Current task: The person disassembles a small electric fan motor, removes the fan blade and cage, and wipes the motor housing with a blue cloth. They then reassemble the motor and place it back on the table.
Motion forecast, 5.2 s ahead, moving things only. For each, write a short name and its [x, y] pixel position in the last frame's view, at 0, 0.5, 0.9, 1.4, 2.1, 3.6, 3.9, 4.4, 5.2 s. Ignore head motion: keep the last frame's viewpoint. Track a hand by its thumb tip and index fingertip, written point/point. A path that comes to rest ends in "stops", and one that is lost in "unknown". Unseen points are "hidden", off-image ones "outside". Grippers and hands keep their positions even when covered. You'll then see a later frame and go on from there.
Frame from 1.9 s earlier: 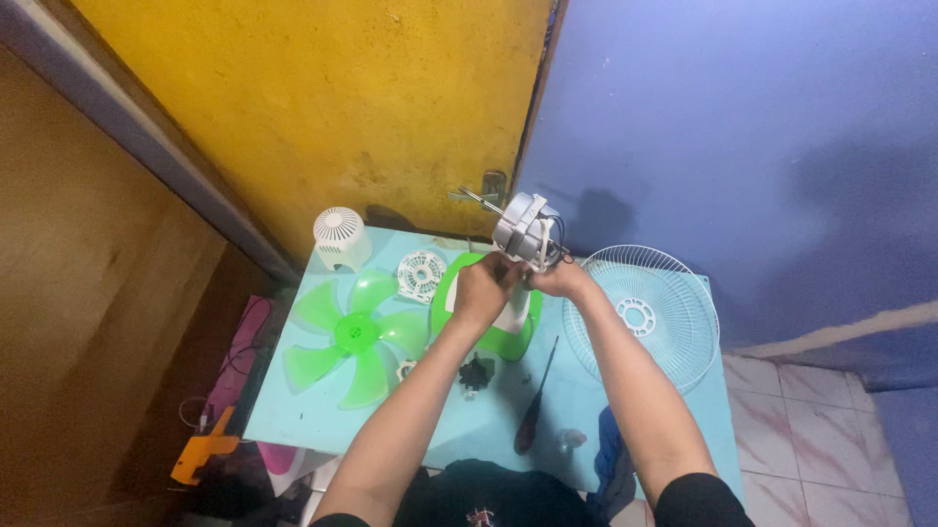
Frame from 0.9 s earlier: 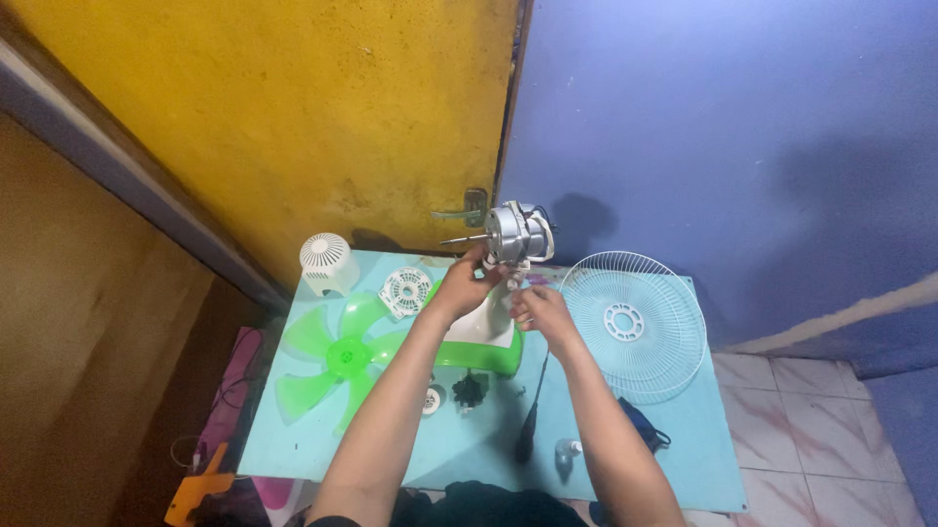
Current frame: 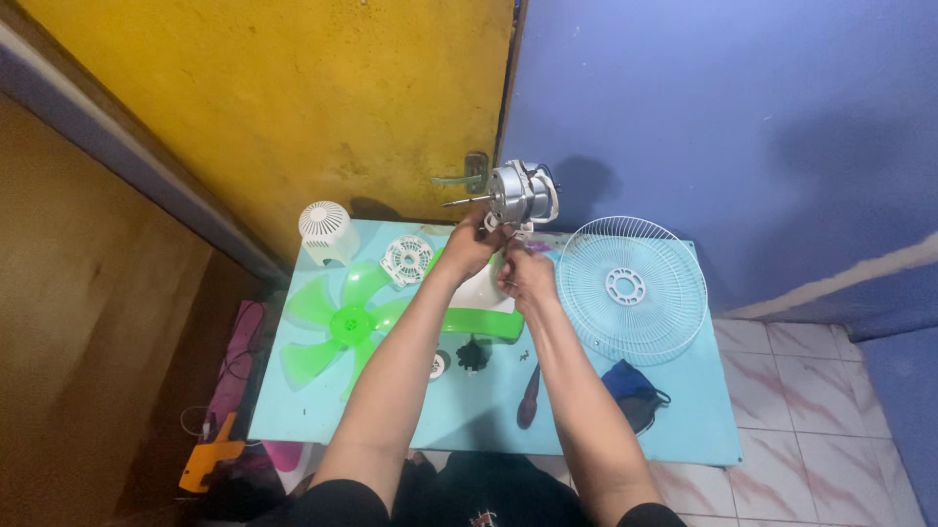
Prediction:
silver fan motor: [520, 193] [517, 192] [514, 196] [491, 186] [471, 195] [474, 191] [474, 188] [471, 190] [468, 194]
left hand: [508, 229]/[501, 203] [506, 230]/[501, 208] [504, 235]/[498, 205] [509, 230]/[502, 219] [502, 232]/[497, 213] [503, 232]/[496, 216] [501, 230]/[489, 210] [519, 247]/[507, 257] [504, 245]/[511, 262]
right hand: [509, 240]/[505, 250] [511, 255]/[521, 252] [508, 243]/[507, 256] [512, 242]/[514, 256] [507, 253]/[522, 258] [509, 247]/[512, 266] [507, 254]/[523, 248] [527, 251]/[527, 213] [523, 231]/[516, 223]

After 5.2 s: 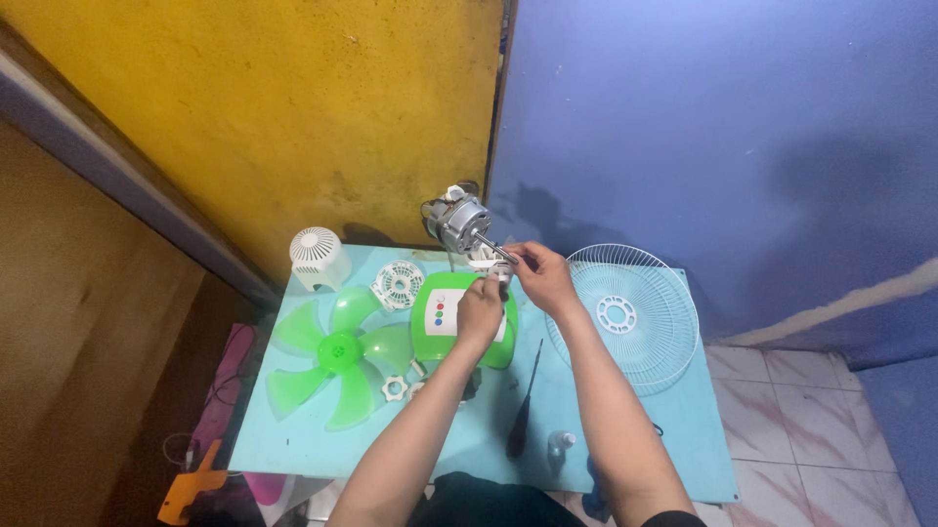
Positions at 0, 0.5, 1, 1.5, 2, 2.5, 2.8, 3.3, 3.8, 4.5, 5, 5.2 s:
left hand: [493, 272]/[501, 289] [493, 270]/[490, 285] [491, 271]/[514, 291] [495, 271]/[515, 286] [496, 269]/[520, 287] [496, 272]/[516, 291] [508, 286]/[494, 289] [510, 286]/[492, 289] [513, 288]/[493, 283] [501, 277]/[511, 295] [500, 277]/[513, 291] [491, 276]/[515, 293]

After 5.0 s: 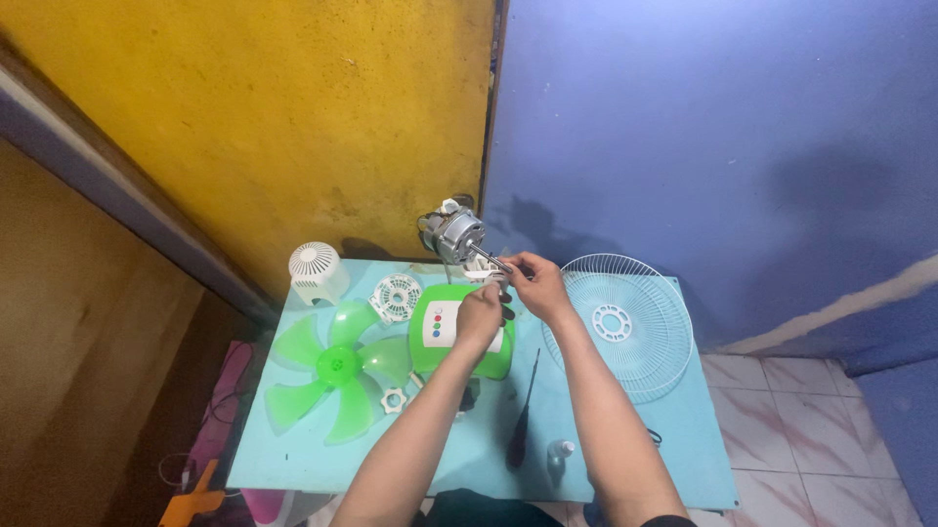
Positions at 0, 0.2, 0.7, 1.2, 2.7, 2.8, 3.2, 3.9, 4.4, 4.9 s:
left hand: [494, 286]/[508, 300] [486, 286]/[510, 302] [490, 280]/[509, 292] [493, 285]/[500, 299] [503, 295]/[485, 298] [500, 292]/[489, 305] [504, 294]/[484, 296] [494, 287]/[504, 291] [497, 319]/[500, 326] [493, 389]/[489, 387]

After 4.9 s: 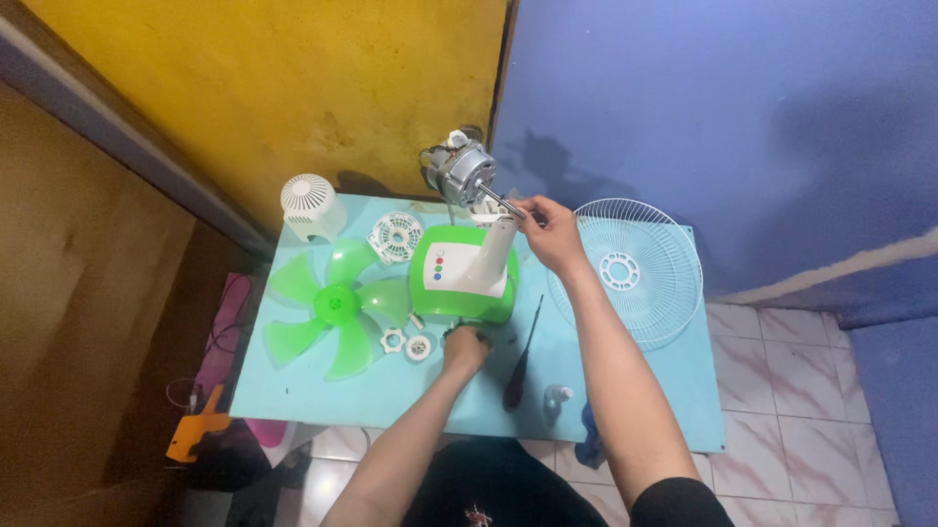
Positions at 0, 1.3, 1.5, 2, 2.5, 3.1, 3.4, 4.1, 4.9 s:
silver fan motor: [463, 171] [462, 175] [462, 177] [458, 182] [459, 182] [457, 182] [468, 179] [421, 178] [407, 217]
white plastic neck bracket: [490, 211] [503, 215] [505, 220] [501, 222] [502, 220] [503, 220] [505, 225] [485, 218] [455, 233]
left hand: [490, 344]/[486, 341] [504, 208]/[498, 208] [505, 203]/[499, 204] [491, 198]/[486, 197] [492, 194]/[488, 194] [488, 193]/[487, 199] [488, 196]/[488, 199] [471, 190]/[475, 199] [450, 212]/[452, 223]
right hand: [517, 213]/[513, 204] [510, 231]/[524, 203] [505, 236]/[512, 216] [505, 238]/[513, 217] [509, 241]/[513, 219] [510, 243]/[513, 220] [510, 245]/[513, 219] [505, 243]/[511, 219] [487, 251]/[484, 261]

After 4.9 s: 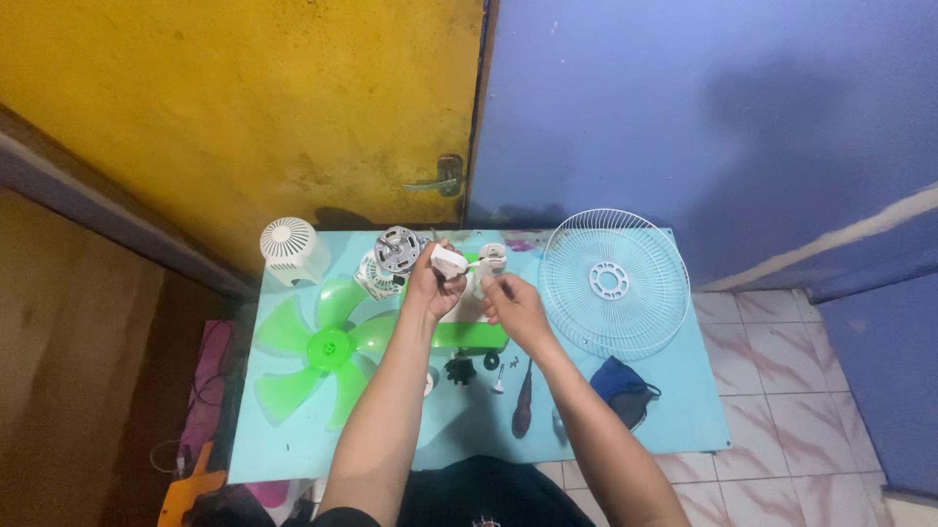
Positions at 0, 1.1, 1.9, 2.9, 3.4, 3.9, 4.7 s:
silver fan motor: [399, 250] [427, 249] [404, 267] [395, 243] [413, 287] [423, 301] [432, 312]
white plastic neck bracket: [448, 262] [452, 273] [471, 280] [491, 265] stops
left hand: [442, 242]/[445, 253] [425, 281]/[459, 285] [420, 278]/[401, 255] [405, 278]/[385, 212] [422, 317]/[404, 267] [434, 330]/[416, 287] [445, 339]/[422, 301]
right hand: [485, 280]/[482, 289] [466, 278]/[458, 281] [487, 290]/[476, 288] [512, 258]/[486, 261] [501, 272]/[488, 273] [472, 347]/[471, 326] [478, 346]/[480, 340]

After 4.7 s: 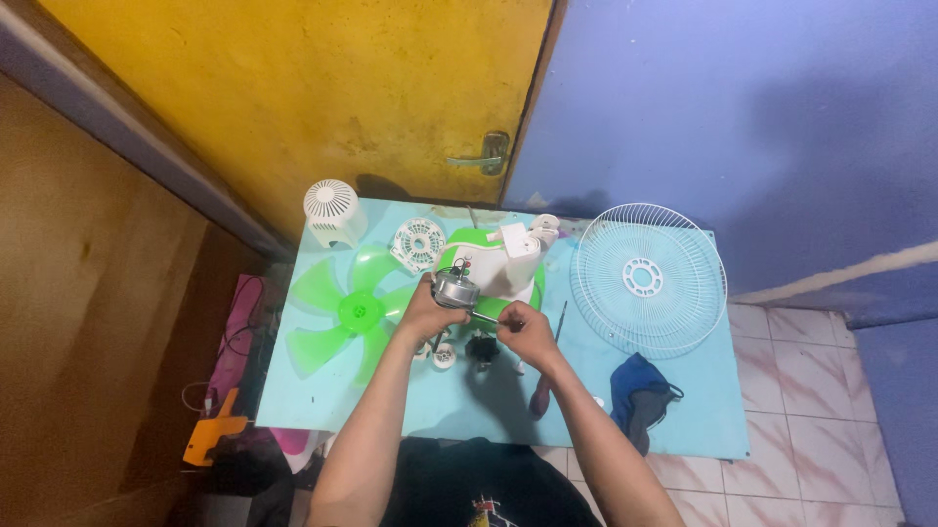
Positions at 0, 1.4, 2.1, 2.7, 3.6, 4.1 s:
silver fan motor: [456, 290] [462, 308] [454, 282] [459, 270] [445, 263] [440, 260]
white plastic neck bracket: [517, 242] [501, 275] [481, 285] [482, 274] [471, 254] [471, 254]
left hand: [467, 318]/[448, 278] [470, 340]/[450, 291] [446, 305]/[447, 266] [453, 287]/[445, 248] [463, 287]/[427, 248] [455, 274]/[425, 246]
right hand: [498, 328]/[501, 322] [488, 287]/[513, 260] [480, 310]/[498, 282] [485, 298]/[498, 276] [477, 293]/[494, 277] [474, 295]/[490, 280]

